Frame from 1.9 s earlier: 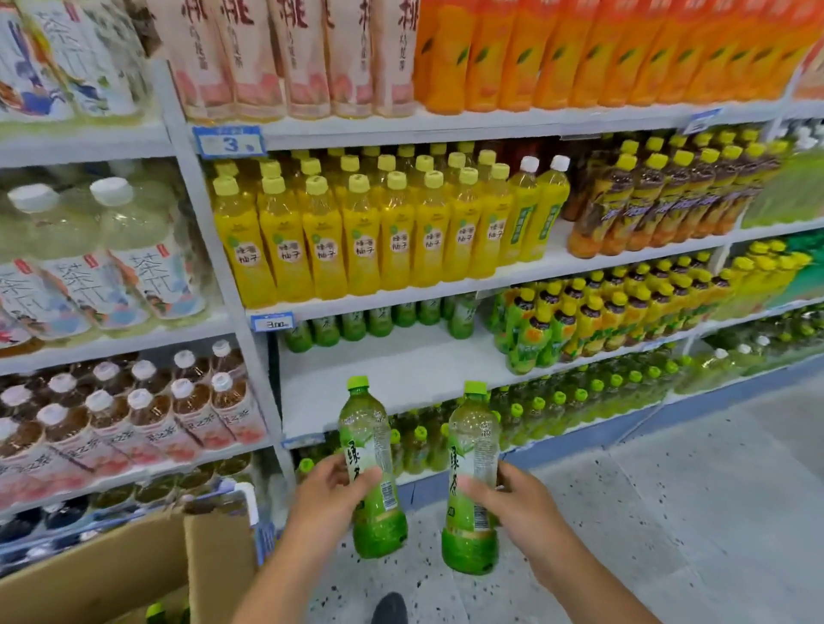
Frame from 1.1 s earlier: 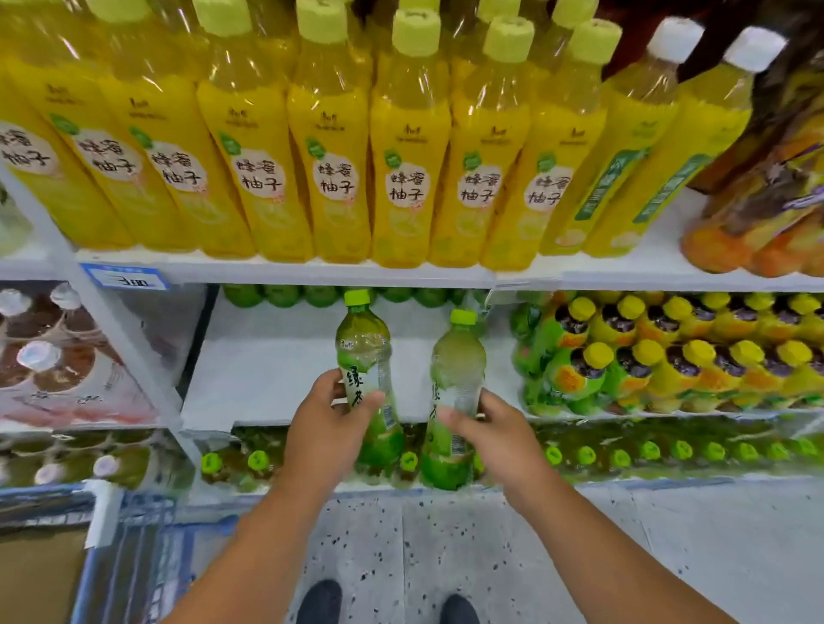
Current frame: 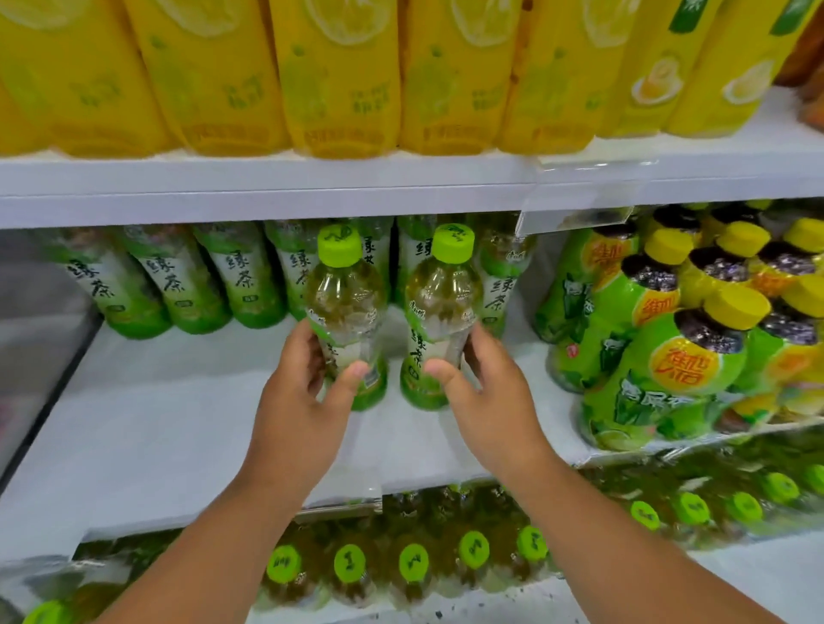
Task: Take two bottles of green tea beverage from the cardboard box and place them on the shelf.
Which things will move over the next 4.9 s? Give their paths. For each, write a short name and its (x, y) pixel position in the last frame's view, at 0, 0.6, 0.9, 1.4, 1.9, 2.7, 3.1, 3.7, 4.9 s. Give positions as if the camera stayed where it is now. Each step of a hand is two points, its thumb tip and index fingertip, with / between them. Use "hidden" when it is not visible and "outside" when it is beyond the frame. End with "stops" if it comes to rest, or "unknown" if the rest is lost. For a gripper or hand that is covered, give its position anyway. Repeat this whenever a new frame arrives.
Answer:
green tea bottle: (348, 322) (355, 306) (369, 288) (370, 283) (370, 281) (375, 298) stops
green tea bottle: (440, 319) (443, 296) (442, 288) (441, 282) (438, 280) (435, 298) stops
left hand: (364, 367)/(342, 320) (386, 358)/(358, 323) (389, 338)/(367, 303) (384, 340)/(365, 293) (386, 333)/(356, 296) (372, 351)/(323, 316) (282, 543)/(221, 489) unknown
right hand: (424, 360)/(439, 313) (426, 351)/(451, 323) (423, 351)/(461, 324) (423, 342)/(458, 310) (426, 339)/(455, 308) (430, 336)/(458, 307) (451, 418)/(461, 380) unknown

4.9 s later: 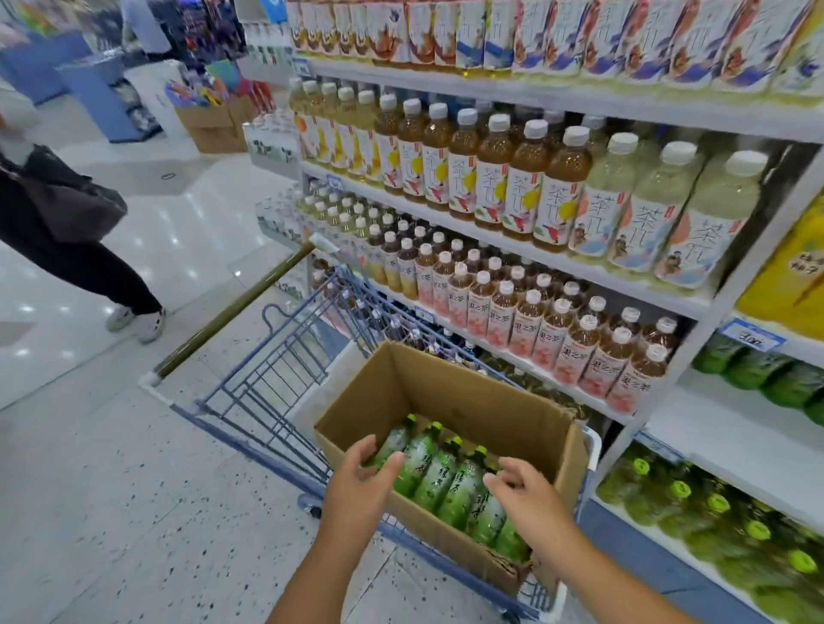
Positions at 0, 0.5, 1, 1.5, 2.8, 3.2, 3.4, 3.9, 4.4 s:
green tea bottle: (417, 461) (417, 461) (417, 461) (411, 454) outside (820, 548) outside (808, 440) (787, 413)
green tea bottle: (463, 489) (463, 489) (463, 489) (462, 491) outside outside outside outside outside
left hand: (401, 447)/(378, 430) (413, 418)/(399, 412) (418, 456)/(402, 450) (418, 454)/(401, 443) outside/(717, 600) outside/(816, 544) outside (818, 458)/(811, 444) (781, 434)/(789, 420)
right hand: (485, 465)/(496, 455) (460, 449)/(476, 454) (449, 480)/(478, 491) (454, 486)/(486, 497) outside outside outside outside outside

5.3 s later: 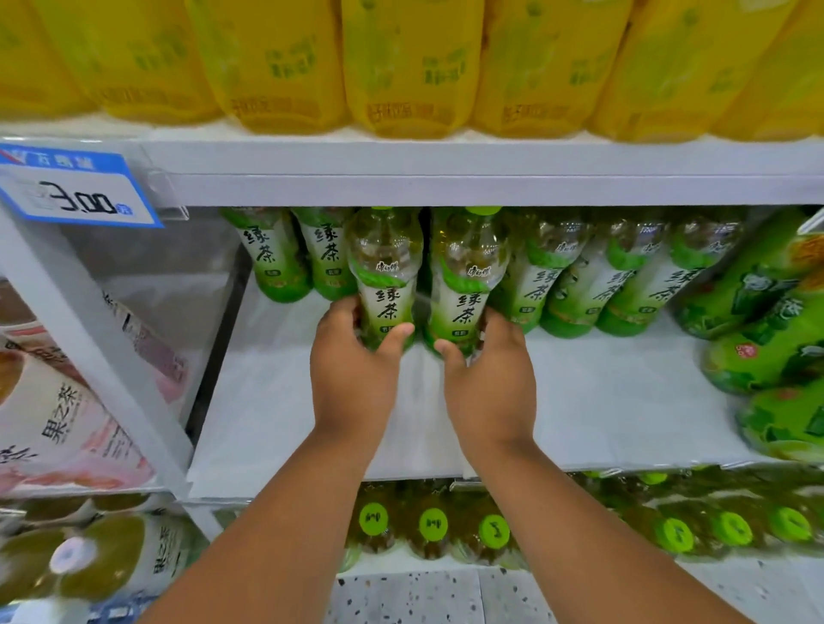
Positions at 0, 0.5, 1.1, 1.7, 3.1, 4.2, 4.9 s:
left hand: (408, 321)/(375, 299) (409, 310)/(376, 287) (396, 319)/(356, 292) (298, 591)/(199, 481) unknown
right hand: (443, 336)/(479, 305) (441, 320)/(482, 288) (440, 321)/(482, 290) (523, 469)/(570, 366) unknown

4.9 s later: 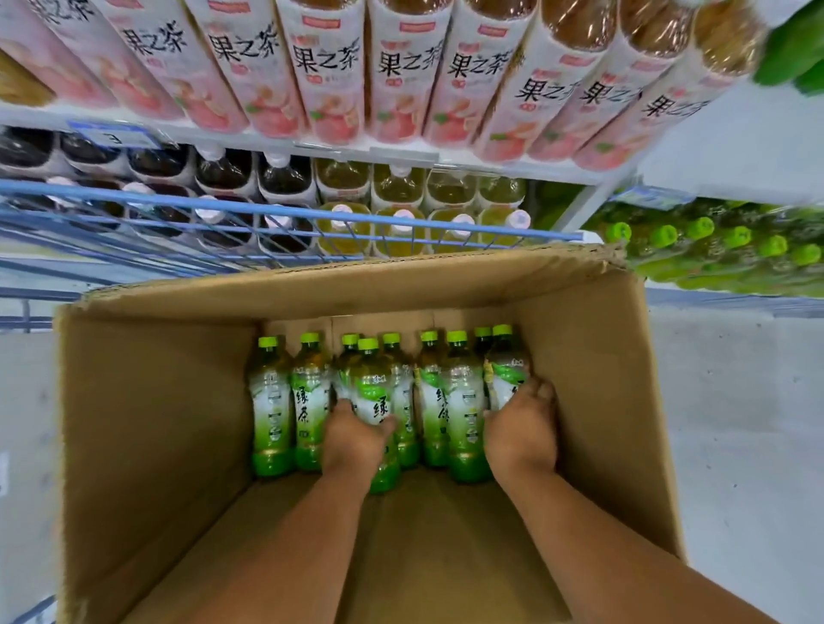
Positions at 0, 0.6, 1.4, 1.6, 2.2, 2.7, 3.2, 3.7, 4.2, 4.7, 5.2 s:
green tea bottle: (373, 412) (371, 444) outside outside outside outside outside (773, 33) outside stops
green tea bottle: (509, 392) (511, 421) outside outside outside outside outside outside (810, 8) stops
left hand: (392, 412)/(343, 397) (395, 441)/(365, 438) outside outside outside outside (821, 72)/(812, 24) (754, 99)/(735, 58) (735, 56)/(714, 6) (735, 40)/outside (779, 126)/(726, 92)
right hand: (491, 408)/(529, 386) (483, 430)/(525, 411) outside outside outside outside (819, 97)/outside (774, 109)/(811, 72) (761, 60)/(791, 35) (739, 62)/(787, 29) (756, 116)/(767, 82)

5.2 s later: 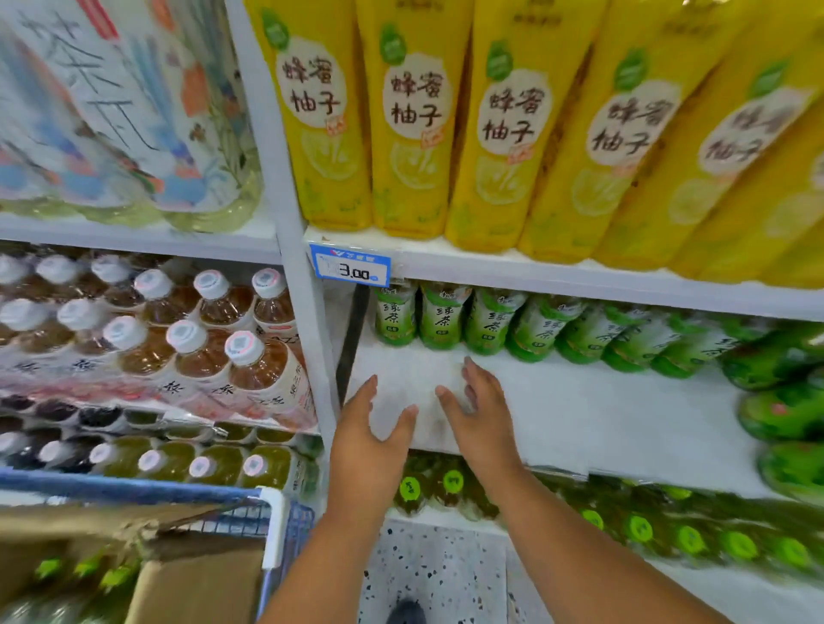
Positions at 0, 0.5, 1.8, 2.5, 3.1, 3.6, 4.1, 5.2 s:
left hand: (413, 407)/(376, 375) outside/(365, 543) unknown
right hand: (438, 388)/(463, 356) (594, 590)/(607, 487) unknown

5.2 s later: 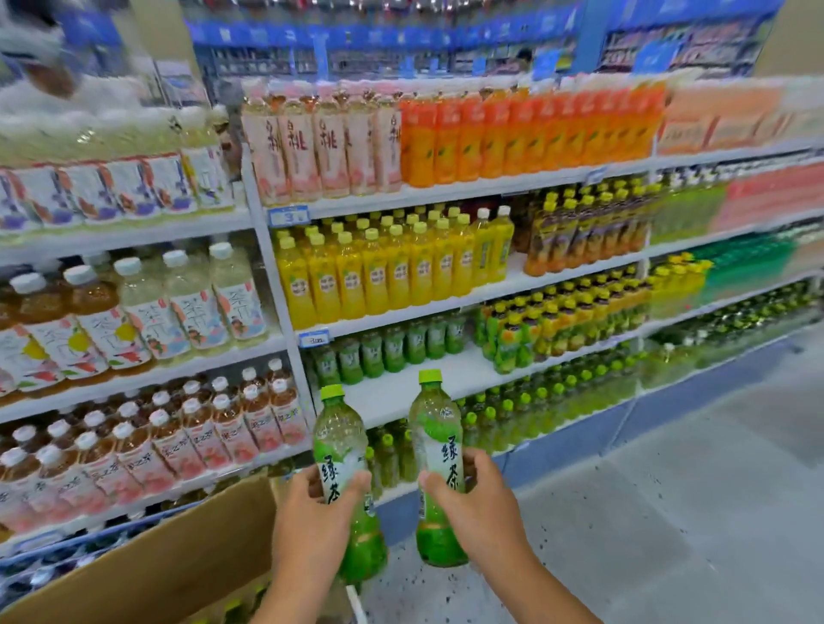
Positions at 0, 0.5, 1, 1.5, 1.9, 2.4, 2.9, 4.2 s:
green tea bottle: (348, 484) (404, 384) (435, 351) (466, 333) (460, 333) (453, 341) (448, 344) (453, 320)
green tea bottle: (439, 468) (478, 372) (485, 343) (503, 330) (488, 330) (476, 338) (472, 340) (471, 314)
left hand: (360, 460)/(331, 463) (414, 371)/(386, 370) (448, 343)/(425, 342) (477, 329)/(461, 329) (473, 335)/(458, 330) (466, 345)/(451, 340) (460, 356)/(443, 348) (451, 337)/(429, 338)
right hand: (421, 468)/(446, 458) (465, 379)/(485, 367) (474, 350)/(491, 340) (499, 332)/(506, 321) (482, 341)/(488, 330) (471, 349)/(479, 337) (469, 355)/(476, 345) (470, 334)/(478, 325)

